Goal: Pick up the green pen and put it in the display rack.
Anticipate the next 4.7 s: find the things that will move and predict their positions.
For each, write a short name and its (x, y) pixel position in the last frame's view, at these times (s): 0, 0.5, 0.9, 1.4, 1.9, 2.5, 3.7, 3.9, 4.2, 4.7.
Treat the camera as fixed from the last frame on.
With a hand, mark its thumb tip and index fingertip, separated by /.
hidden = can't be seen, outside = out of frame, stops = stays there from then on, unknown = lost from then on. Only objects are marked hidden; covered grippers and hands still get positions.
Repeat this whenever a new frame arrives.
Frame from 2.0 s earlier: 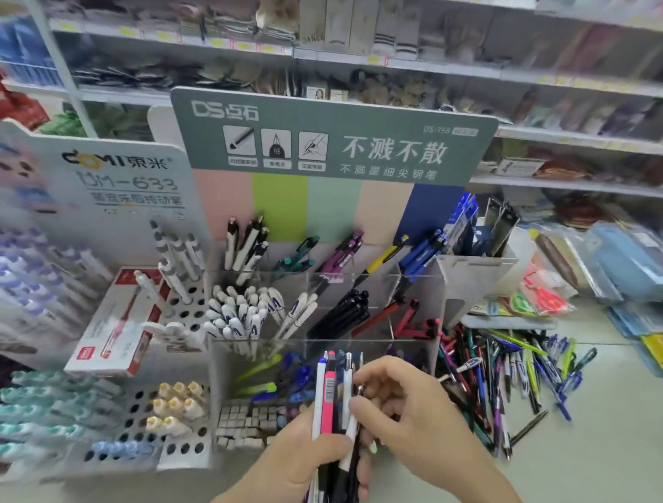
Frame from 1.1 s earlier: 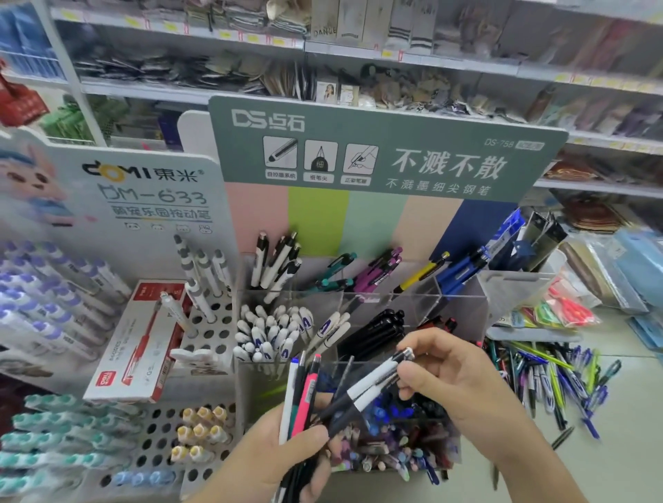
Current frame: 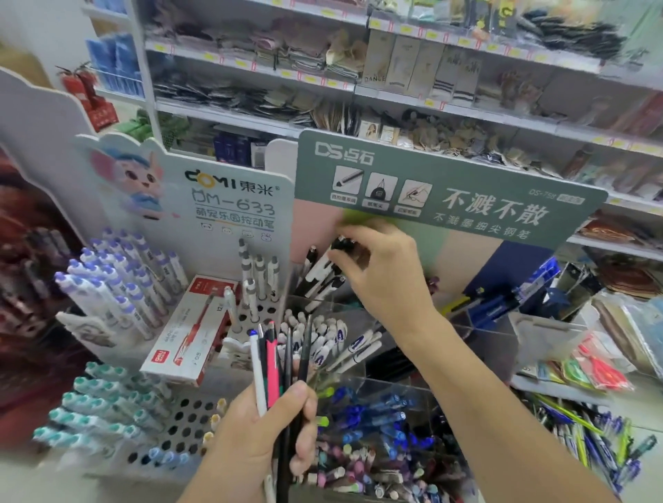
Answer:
bunch of white, pink and black pens: (280, 399) (285, 400) (287, 406) (326, 430) (286, 400) (335, 374) (365, 433) (363, 432) (361, 430) (310, 368)
slim black pens: (300, 379) (307, 383) (302, 400) (373, 406) (369, 393) (407, 400) hidden hidden (407, 354) (407, 354)
pair of teal green pens: hidden hidden hidden hidden (306, 433) hidden (376, 441) (377, 439) (381, 445) (384, 349)
pink pen with black grip: (272, 384) (278, 385) (277, 388) (327, 416) (286, 384) (341, 366) (367, 407) (362, 404) (369, 406) (314, 359)
white pen with blue tip: (261, 404) (268, 412) (268, 418) (312, 435) (277, 417) (326, 383) (350, 440) (345, 434) (350, 439) (306, 388)
left hand: (325, 410)/(316, 420) (322, 396)/(321, 416) (330, 398)/(335, 398) (356, 421)/(361, 431) (321, 383)/(330, 386) (371, 376)/(376, 374) (389, 410)/(396, 463) (401, 418)/(415, 452) (401, 419)/(421, 450) (340, 350)/(357, 347)
right hand: (333, 252)/(340, 233) (326, 269)/(321, 233) (346, 283)/(340, 265) (388, 358)/(384, 360) (411, 398)/(420, 401) (405, 400)/(412, 422) (386, 385)/(384, 356) (399, 378)/(403, 347) (392, 385)/(393, 379) (428, 375)/(428, 378)

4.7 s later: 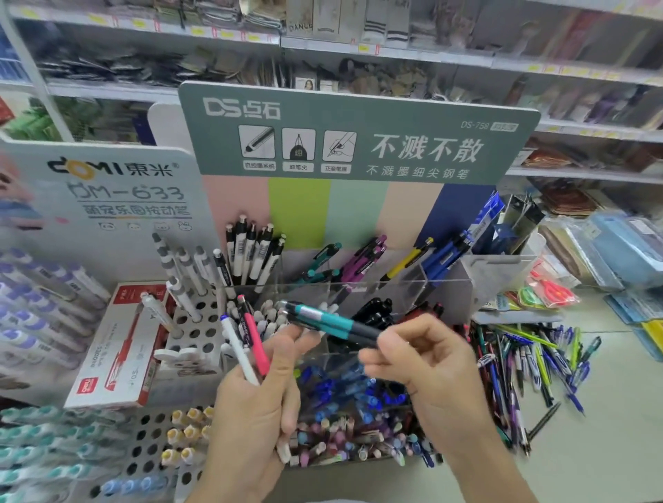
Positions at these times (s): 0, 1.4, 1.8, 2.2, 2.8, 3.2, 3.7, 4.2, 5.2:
bunch of white, pink and black pens: (256, 363) (259, 359) (278, 374) (283, 378) hidden hidden hidden hidden hidden
pair of teal green pens: (334, 325) (362, 251) (329, 254) (311, 263) (317, 267) stops
pink pen with black grip: (259, 353) (263, 336) (287, 333) (290, 340) (363, 373) (465, 318) (437, 333) (439, 322) (439, 322)
white pen with blue tip: (255, 386) (259, 372) (270, 388) (275, 393) (316, 413) (297, 410) (356, 394) (350, 384) (311, 346)
left hand: (284, 337)/(307, 327) (276, 330)/(303, 331) (296, 347)/(323, 346) (308, 357)/(326, 353) (356, 387)/(379, 382) (346, 386)/(340, 366) (363, 389)/(387, 387) (382, 396)/(361, 376) (309, 358)/(296, 329)
right hand: (381, 343)/(384, 344) (409, 232)/(403, 222) (354, 229)/(348, 214) (326, 267)/(314, 248) (380, 349)/(389, 321) (511, 327)/(533, 318) (451, 343)/(459, 314) (402, 401)/(407, 368) (337, 322)/(335, 294)

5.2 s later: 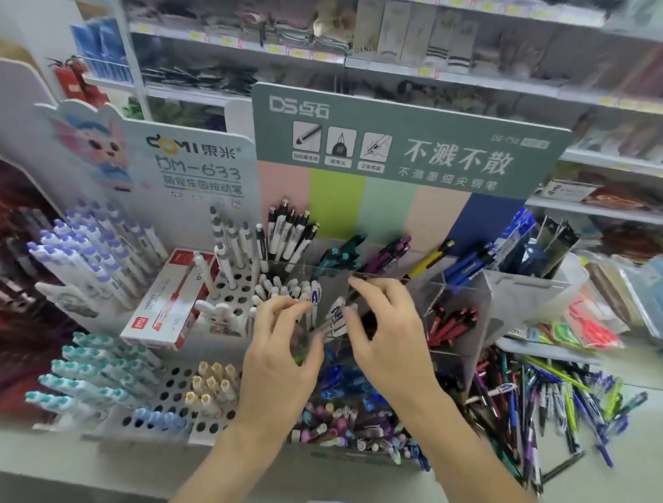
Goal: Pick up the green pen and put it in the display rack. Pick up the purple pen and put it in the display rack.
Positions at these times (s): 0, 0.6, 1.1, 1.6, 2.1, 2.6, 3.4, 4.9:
bunch of mostly blue assorted pens: hidden hidden (605, 403) (615, 401) (608, 402) (615, 411) (620, 422) (595, 437)
small bunch of teal and blue pens: hidden hidden hidden hidden hidden (630, 408) (627, 417) (611, 430)
clear pen with blue ends: hidden hidden hidden hidden hidden hidden (618, 474) outside
left hand: (321, 334)/(313, 306) (523, 472)/(524, 468) (513, 435)/(503, 414) (524, 408)/(493, 378) (589, 427)/(572, 405) (605, 419)/(574, 403) (615, 436)/(598, 430) (595, 441)/(595, 451)
right hand: (351, 306)/(353, 281) (557, 467)/(561, 456) (543, 466)/(557, 441) (593, 411)/(622, 402) (588, 414)/(589, 397) (614, 424)/(624, 409) (619, 428)/(622, 431) (598, 420)/(626, 429)

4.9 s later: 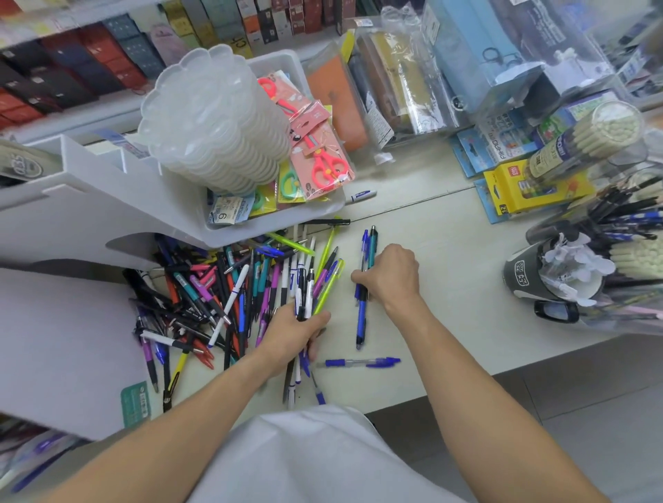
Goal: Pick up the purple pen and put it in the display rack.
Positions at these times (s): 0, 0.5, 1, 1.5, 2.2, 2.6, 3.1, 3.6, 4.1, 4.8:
bunch of mostly blue assorted pens: (304, 322) (302, 322) (299, 320) (299, 318) (302, 324) (300, 329) (311, 340) (309, 347) (301, 352) (302, 363)
small bunch of teal and blue pens: (365, 282) (362, 282) (372, 278) (357, 277) (334, 303) (332, 313) (331, 330) (331, 323) (316, 330) hidden
purple pen with black grip: (324, 278) (319, 275) (316, 267) (326, 267) (322, 271) (324, 274) (335, 276) (377, 253) (335, 327) hidden
left hand: (327, 313)/(315, 330) (324, 307)/(312, 316) (324, 297)/(311, 307) (332, 293)/(335, 301) (324, 301)/(332, 312) (323, 310)/(326, 322) (331, 335)/(340, 345) (334, 343)/(330, 354) (328, 343)/(339, 339) (330, 379)/(329, 372)
right hand: (355, 275)/(377, 276) (350, 282)/(362, 280) (360, 268)/(364, 275) (358, 260)/(355, 263) (321, 313)/(326, 315) (324, 297)/(338, 276) (325, 292)/(331, 271) (369, 256)/(361, 254) (323, 333)/(337, 333) (303, 316)/(304, 298)

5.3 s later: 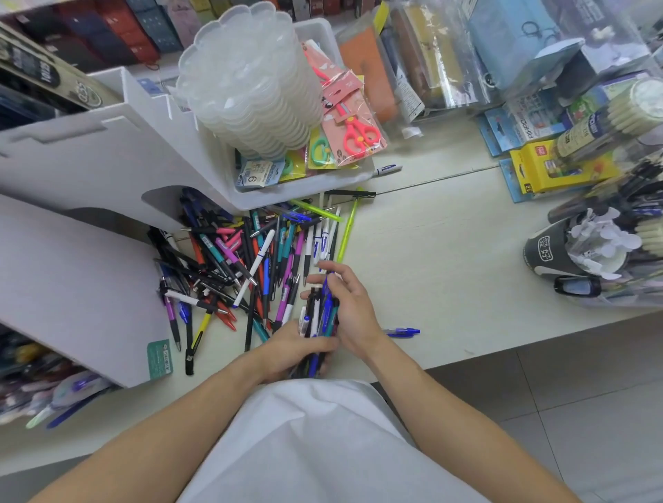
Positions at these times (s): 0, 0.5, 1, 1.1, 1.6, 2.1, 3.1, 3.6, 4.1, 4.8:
bunch of mostly blue assorted pens: (316, 332) (315, 336) (302, 318) (286, 316) (175, 402) (35, 457) outside outside outside outside
clear pen with blue ends: hidden hidden hidden hidden (175, 352) (9, 340) outside outside outside outside
left hand: (340, 348)/(335, 340) (342, 353)/(345, 355) (328, 330)/(328, 318) (316, 331)/(321, 316) (211, 408)/(225, 393) (46, 499)/(106, 428) outside outside outside/(46, 437) outside
right hand: (330, 275)/(317, 269) (306, 290)/(309, 286) (319, 259)/(309, 256) (301, 269)/(297, 251) (194, 305)/(174, 298) outside/(8, 252) outside outside outside outside

